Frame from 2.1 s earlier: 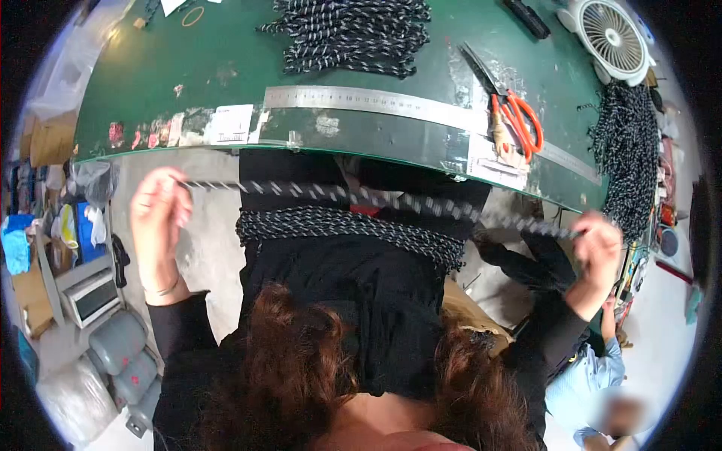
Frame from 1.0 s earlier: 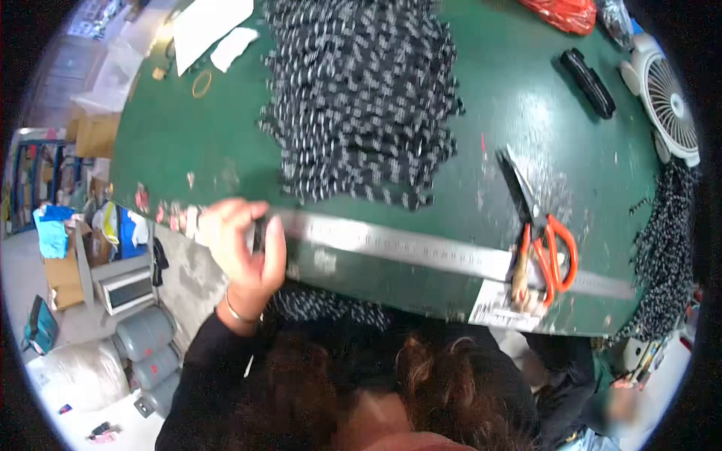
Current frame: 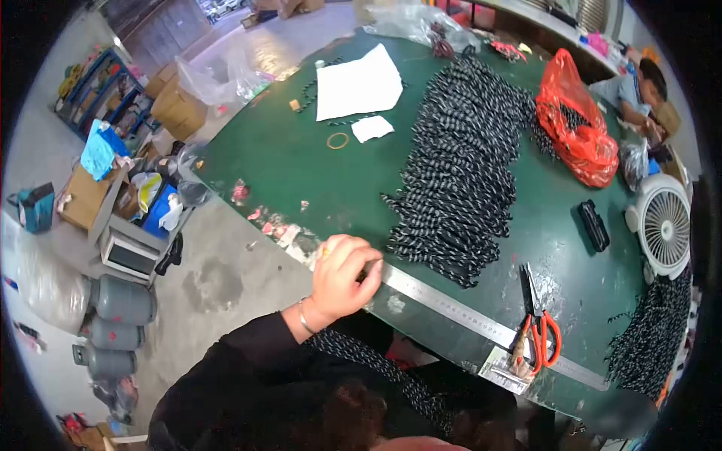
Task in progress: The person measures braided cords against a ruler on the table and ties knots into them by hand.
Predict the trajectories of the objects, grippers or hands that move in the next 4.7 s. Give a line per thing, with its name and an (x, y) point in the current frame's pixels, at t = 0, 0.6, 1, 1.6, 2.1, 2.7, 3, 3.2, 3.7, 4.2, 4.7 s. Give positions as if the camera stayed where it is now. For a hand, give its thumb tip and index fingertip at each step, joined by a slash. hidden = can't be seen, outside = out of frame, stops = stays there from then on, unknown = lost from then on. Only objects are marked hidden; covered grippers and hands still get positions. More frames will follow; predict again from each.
black braided cord with white flecks: (363, 274) (427, 396) (408, 373) (364, 279) (368, 276) (400, 294) (406, 296) (406, 296) (406, 295) (403, 294) (378, 316)
left hand: (376, 263)/(377, 255) (418, 398)/(439, 386) (388, 373)/(405, 365) (353, 283)/(347, 265) (356, 275)/(358, 264) (357, 274)/(361, 266) (357, 275)/(360, 267) (358, 275)/(361, 267) (357, 275)/(360, 268) (358, 275)/(360, 261) (365, 318)/(369, 313)
right hand: (498, 350)/(512, 334) (434, 406)/(431, 401) (419, 385)/(413, 376) (382, 292)/(381, 284) unknown

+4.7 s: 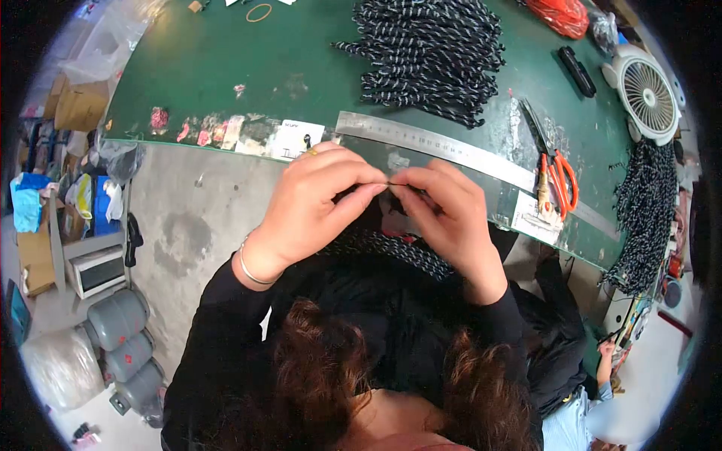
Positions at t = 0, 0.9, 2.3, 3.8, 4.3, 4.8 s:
black braided cord with white flecks: (388, 184) (363, 139) (435, 205) (424, 247) (427, 240) (435, 220)
left hand: (372, 192)/(377, 183) (323, 144)/(323, 142) (425, 191)/(427, 165) (400, 262)/(401, 261) (418, 253)/(427, 247) (422, 231)/(428, 234)
right hand: (404, 192)/(400, 183) (396, 155)/(396, 149) (433, 227)/(430, 221) (443, 245)/(430, 232) (440, 244)/(432, 234) (472, 230)/(462, 226)

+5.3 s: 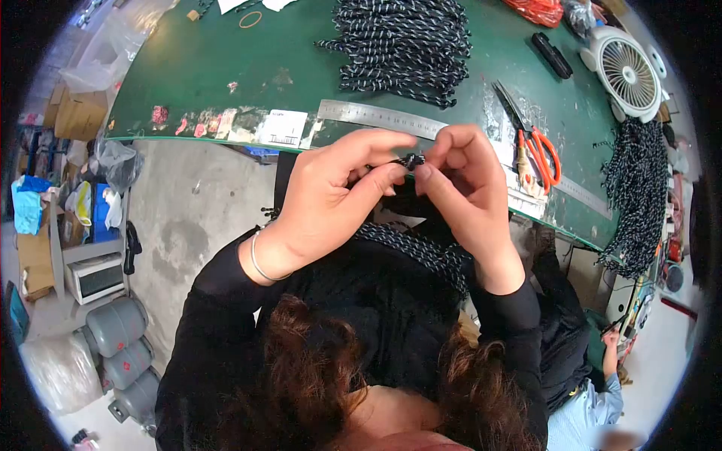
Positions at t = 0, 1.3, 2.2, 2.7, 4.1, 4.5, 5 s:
black braided cord with white flecks: (412, 161) (423, 173) (400, 176) (421, 186) (426, 189) (395, 190) (420, 176)
left hand: (391, 175)/(409, 165) (406, 182)/(409, 172) (391, 172)/(390, 156) (396, 194)/(400, 183) (399, 188)/(412, 189) (397, 205)/(404, 197) (394, 183)/(404, 177)
right hand: (425, 177)/(417, 163) (423, 207)/(415, 194) (372, 235)/(377, 250) (419, 217)/(407, 213) (380, 219)/(388, 226) (421, 203)/(421, 201) (399, 206)/(399, 195)

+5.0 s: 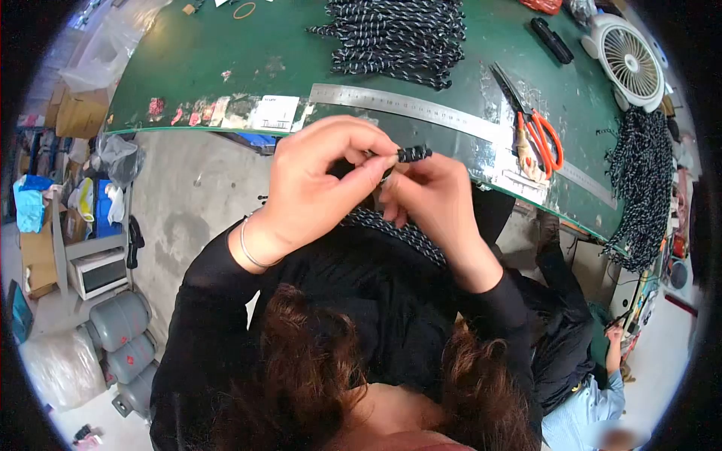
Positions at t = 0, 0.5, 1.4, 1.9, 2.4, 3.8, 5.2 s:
black braided cord with white flecks: (411, 154) (421, 170) (413, 193) (418, 166) (415, 170) (419, 165) (400, 183)
left hand: (382, 160)/(391, 153) (389, 171)/(394, 166) (386, 187)/(392, 172) (380, 179)/(385, 173) (388, 180)/(393, 171) (404, 174)/(403, 158) (390, 199)/(397, 182)
right hand: (390, 186)/(391, 176) (408, 149)/(403, 149) (419, 181)/(408, 167) (394, 187)/(386, 183) (413, 197)/(399, 196) (433, 160)/(429, 154) (416, 201)/(413, 184)

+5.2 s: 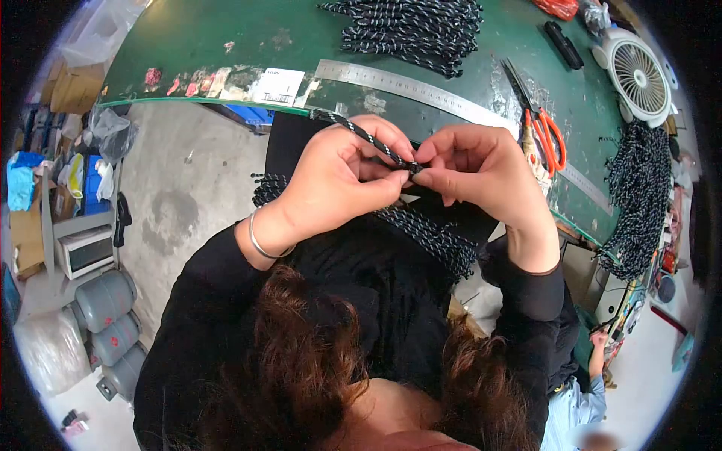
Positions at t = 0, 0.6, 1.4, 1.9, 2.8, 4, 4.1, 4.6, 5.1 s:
black braided cord with white flecks: (408, 166) (404, 193) (403, 236) (410, 238) (401, 207) (384, 156) (391, 159) (422, 180) (413, 203)
left hand: (396, 182)/(405, 165) (397, 203)/(407, 190) (390, 242)/(400, 229) (394, 243)/(400, 233) (391, 212)/(398, 195) (326, 126)/(343, 121) (317, 127)/(338, 122) (417, 186)/(418, 206) (434, 186)/(436, 199)
right hand: (424, 186)/(422, 169) (422, 211)/(416, 197) (414, 249)/(418, 239) (428, 248)/(430, 239) (419, 196)/(412, 187) (432, 185)/(437, 169) (438, 187)/(442, 170) (450, 191)/(443, 172) (457, 195)/(440, 181)

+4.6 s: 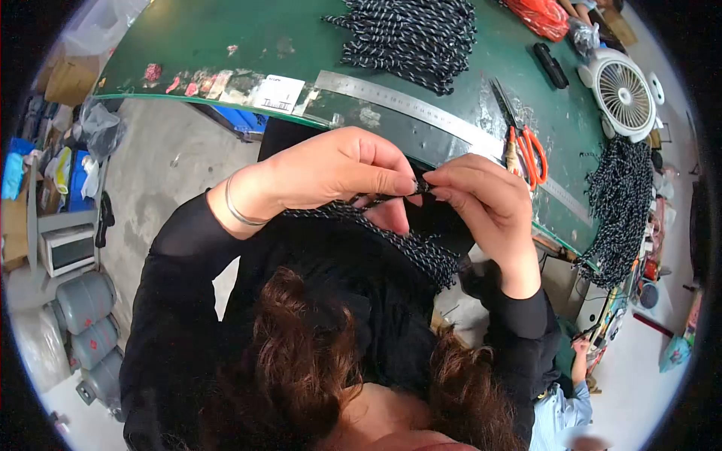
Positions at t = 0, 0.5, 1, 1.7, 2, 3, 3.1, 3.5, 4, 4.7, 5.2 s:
black braided cord with white flecks: (415, 188) (405, 211) (403, 208) (428, 151) (414, 153) (401, 162) (408, 162) (408, 168) (417, 199) (421, 201) (402, 188)
left hand: (412, 194)/(411, 213) (426, 195)/(426, 207) (436, 186)/(428, 197) (430, 153)/(434, 146) (421, 172)/(431, 155) (346, 127)/(355, 135) (343, 125)/(352, 133) (385, 145)/(391, 151) (409, 189)/(419, 181) (402, 212)/(413, 197) (392, 200)/(402, 185)
right hand: (441, 200)/(435, 182) (446, 204)/(432, 191) (447, 200)/(437, 181) (424, 180)/(425, 159) (421, 187)/(410, 170) (453, 189)/(447, 176) (461, 188)/(453, 173) (424, 188)/(421, 167) (426, 222)/(424, 211) (432, 205)/(423, 220) (427, 200)/(416, 203)

